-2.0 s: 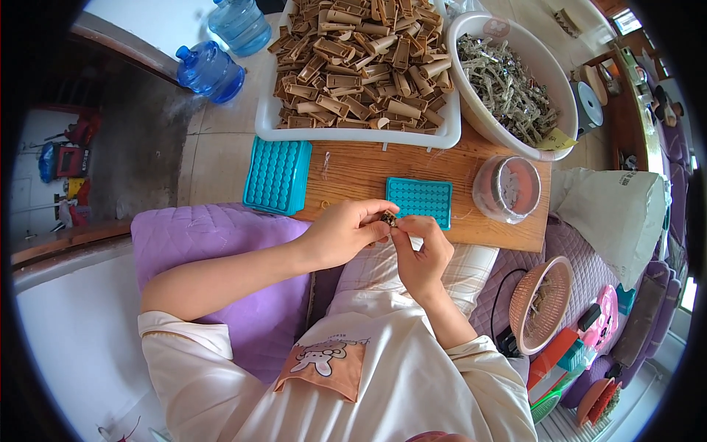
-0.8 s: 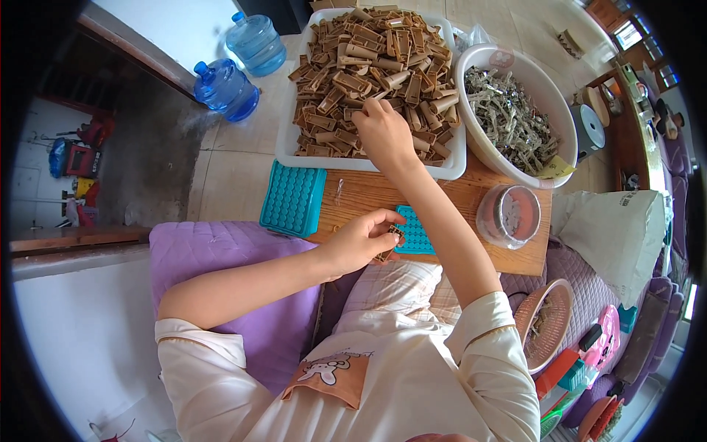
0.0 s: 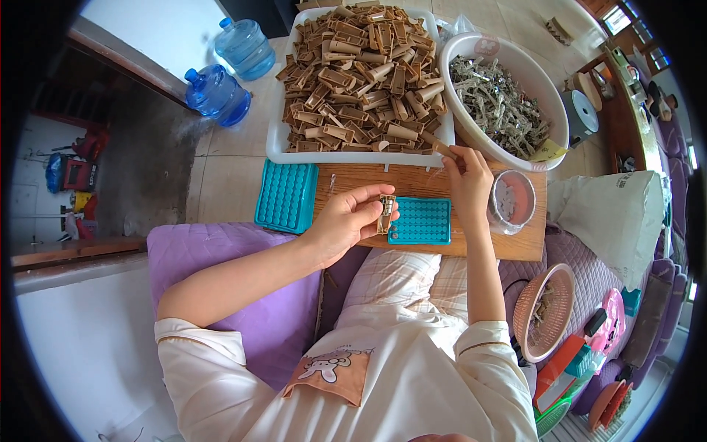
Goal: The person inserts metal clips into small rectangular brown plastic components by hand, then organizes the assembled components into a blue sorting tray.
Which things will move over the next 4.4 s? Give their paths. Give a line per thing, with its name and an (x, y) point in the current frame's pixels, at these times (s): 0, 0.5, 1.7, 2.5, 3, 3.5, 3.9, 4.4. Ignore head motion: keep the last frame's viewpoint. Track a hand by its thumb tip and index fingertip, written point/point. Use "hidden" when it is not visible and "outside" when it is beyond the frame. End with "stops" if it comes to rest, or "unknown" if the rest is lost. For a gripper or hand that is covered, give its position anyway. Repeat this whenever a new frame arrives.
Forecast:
brown plastic half-shell: (384, 214) (384, 199) (382, 221) (390, 229) (389, 227) (392, 233) stops
brown plastic half-shell: (444, 150) (425, 198) (388, 222) (396, 229) (394, 227) (397, 233) stops
left hand: (381, 204)/(392, 192) (383, 208)/(390, 184) (399, 237)/(391, 214) (391, 229)/(403, 227) (393, 233)/(400, 224) (394, 240)/(401, 233) stops
right hand: (451, 157)/(456, 148) (421, 208)/(422, 199) (356, 231)/(357, 227) (503, 191)/(503, 186) (497, 190)/(498, 184) (512, 189)/(512, 185) (521, 192)/(519, 188) (529, 190)/(525, 189)

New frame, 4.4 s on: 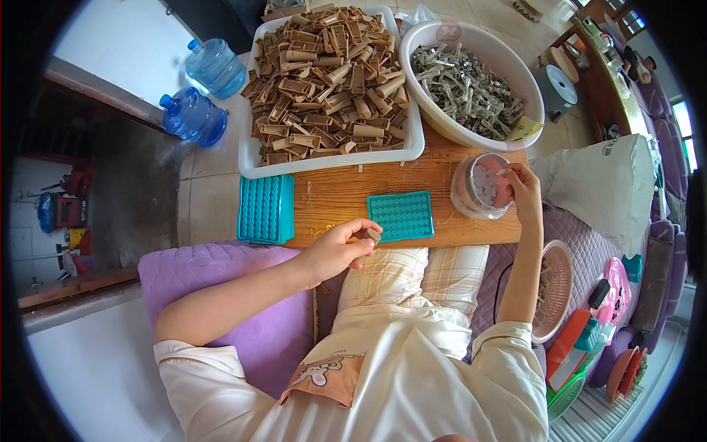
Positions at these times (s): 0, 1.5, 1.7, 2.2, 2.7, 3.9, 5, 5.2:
brown plastic half-shell: (370, 235) (368, 230) (366, 230) (364, 227) (359, 225) hidden hidden hidden
brown plastic half-shell: (374, 234) (372, 230) (370, 230) (368, 227) (363, 224) hidden hidden hidden
small clear plastic piece: (500, 172) (382, 222) (379, 219) (377, 216) hidden hidden hidden hidden
brown plastic half-shell: hidden hidden hidden hidden hidden hidden (378, 49) (349, 143)
left hand: (374, 244)/(382, 234) (362, 215)/(381, 222) (362, 213)/(381, 216) (360, 211)/(377, 218) (356, 209)/(373, 206) (379, 257)/(386, 236) (373, 249)/(379, 234) (349, 186)/(348, 171)
right hand: (508, 171)/(504, 169) (383, 219)/(384, 211) (383, 215)/(385, 210) (379, 212)/(381, 211) (374, 208)/(376, 212) (565, 290)/(568, 288) (379, 54)/(379, 54) (353, 124)/(361, 124)

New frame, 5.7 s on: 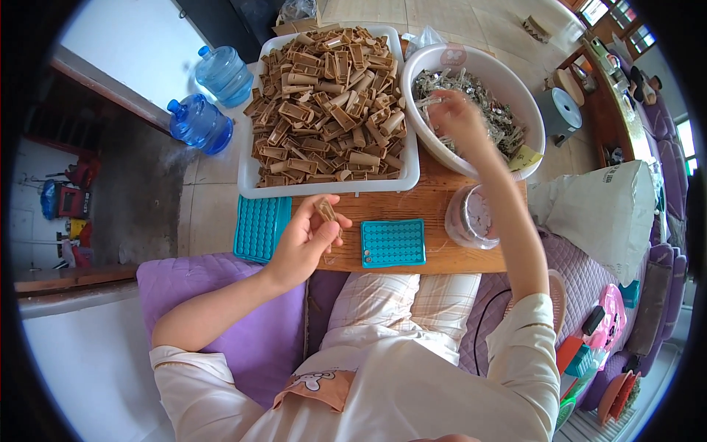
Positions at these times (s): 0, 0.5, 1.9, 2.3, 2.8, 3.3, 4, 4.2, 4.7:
brown plastic half-shell: (325, 211) (340, 226) (340, 237) (334, 243) (333, 252) (334, 249) (347, 237) (346, 235) (341, 229)
metal clip strip: hidden hidden (402, 221) (374, 242) (384, 244) (386, 245) (372, 248) (363, 241) (340, 225)
left hand: (335, 221)/(337, 201) (349, 237)/(351, 213) (354, 239)/(352, 240) (357, 244)/(360, 234) (359, 261)/(369, 250) (361, 256)/(359, 248) (344, 235)/(357, 217) (351, 244)/(358, 221) (337, 228)/(346, 204)
right hand: (437, 112)/(436, 102) (494, 96)/(502, 91) (410, 233)/(398, 213) (366, 266)/(379, 243) (368, 267)/(378, 252) (368, 267)/(381, 253) (369, 255)/(367, 233) (369, 248)/(368, 234) (355, 243)/(350, 233)

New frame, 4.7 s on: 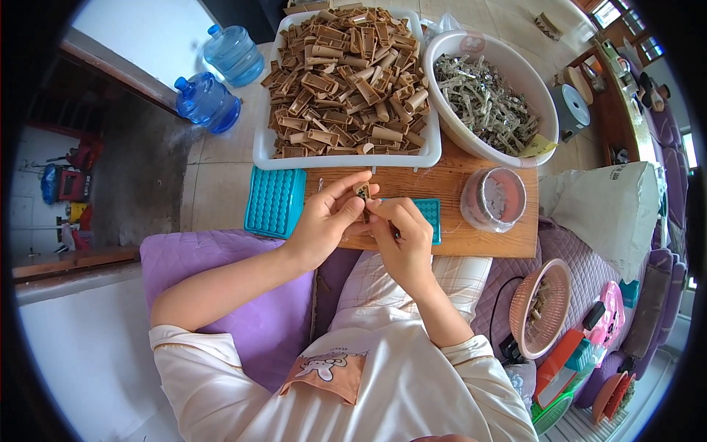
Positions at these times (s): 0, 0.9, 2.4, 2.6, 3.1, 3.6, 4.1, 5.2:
brown plastic half-shell: (363, 201) (356, 190) (371, 211) (369, 222) (371, 227) (374, 221) (367, 223) (376, 229)
metal clip strip: (363, 197) (363, 195) (373, 208) (371, 219) (373, 224) (376, 217) (370, 216) (381, 219)
silver button cell: (381, 232) (381, 232) (381, 232) (384, 230) (392, 223) (400, 216) (376, 209) hidden
silver button cell: (381, 238) (381, 238) (381, 238) hidden hidden hidden hidden (388, 224)
left hand: (361, 199)/(369, 176) (351, 183)/(360, 170) (373, 203)/(380, 192) (372, 212)/(380, 205) (376, 217)/(384, 210) (376, 213)/(383, 205) (371, 212)/(382, 205) (381, 225)/(389, 215)
right hand: (378, 215)/(374, 205) (380, 209)/(385, 191) (396, 228)/(393, 208) (394, 236)/(384, 222) (391, 239)/(385, 228) (402, 221)/(406, 214) (392, 221)/(395, 213) (395, 228)/(402, 221)

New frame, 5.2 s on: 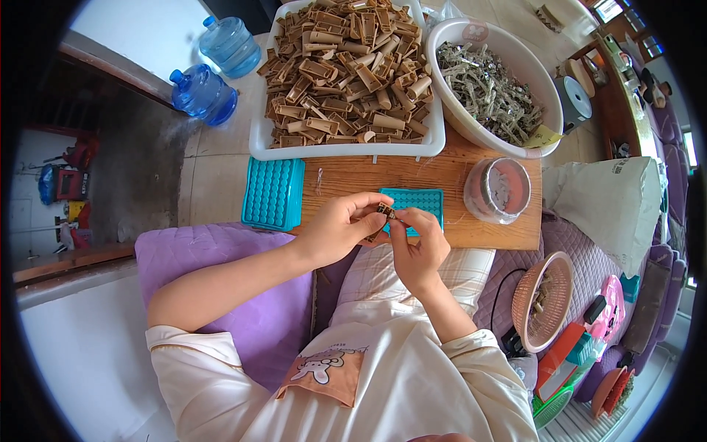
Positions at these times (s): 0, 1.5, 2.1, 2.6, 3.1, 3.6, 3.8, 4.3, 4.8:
brown plastic half-shell: (378, 221) (387, 255) (389, 350) (379, 332) (381, 327) (379, 324) stops
metal clip strip: (383, 211) (391, 256) (392, 350) (393, 331) (394, 325) (391, 323) stops
empty teal grid tray: (411, 211) (413, 221) (299, 221) (273, 194) (272, 191) stops
left hand: (384, 218)/(392, 207) (387, 265)/(393, 261) (382, 360)/(392, 362) (388, 337)/(395, 341) (389, 328)/(397, 333) (387, 327)/(397, 331) (387, 326)/(397, 331) (387, 326)/(397, 331) (388, 324)/(401, 326)
right hand: (398, 220)/(406, 213) (433, 216)/(429, 212) (329, 237)/(320, 226) (293, 204)/(291, 195) (287, 214)/(284, 201) (237, 206)/(242, 185) (240, 208)/(246, 190) (243, 208)/(248, 191) (242, 190)/(238, 182)

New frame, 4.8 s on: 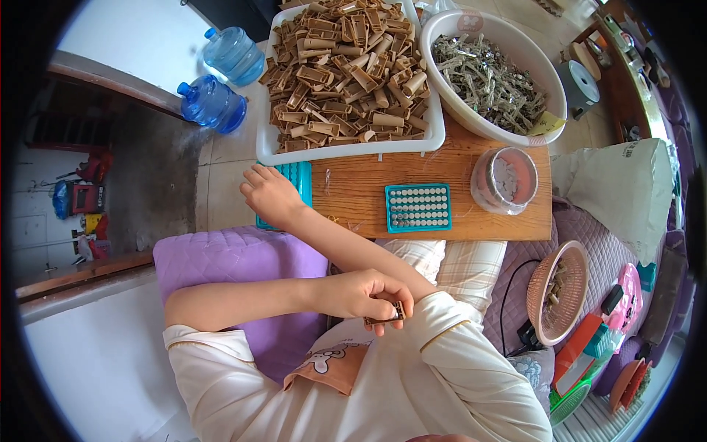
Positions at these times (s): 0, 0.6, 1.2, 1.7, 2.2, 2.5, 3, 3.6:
brown plastic half-shell: (386, 314) (383, 255) (387, 249) (396, 237) (383, 240) (391, 240) (386, 228) (393, 251)
metal clip strip: (397, 312) (389, 249) (391, 238) (399, 237) (385, 238) (393, 240) (395, 243) (397, 248)
silver button cell: hidden hidden hidden (404, 232) (389, 239) hidden hidden hidden
left hand: (392, 317)/(406, 319) (389, 250)/(400, 246) (390, 244)/(401, 233) (392, 245)/(401, 225) (386, 247)/(393, 231) (390, 247)/(397, 235) (395, 239)/(401, 233) (397, 241)/(409, 237)
right hand: (252, 195)/(248, 188) (454, 193)/(451, 184) (446, 194)/(445, 189) (402, 237)/(409, 235) (392, 245)/(396, 241) (396, 247)/(401, 232) (322, 135)/(319, 118) (438, 143)/(440, 134)

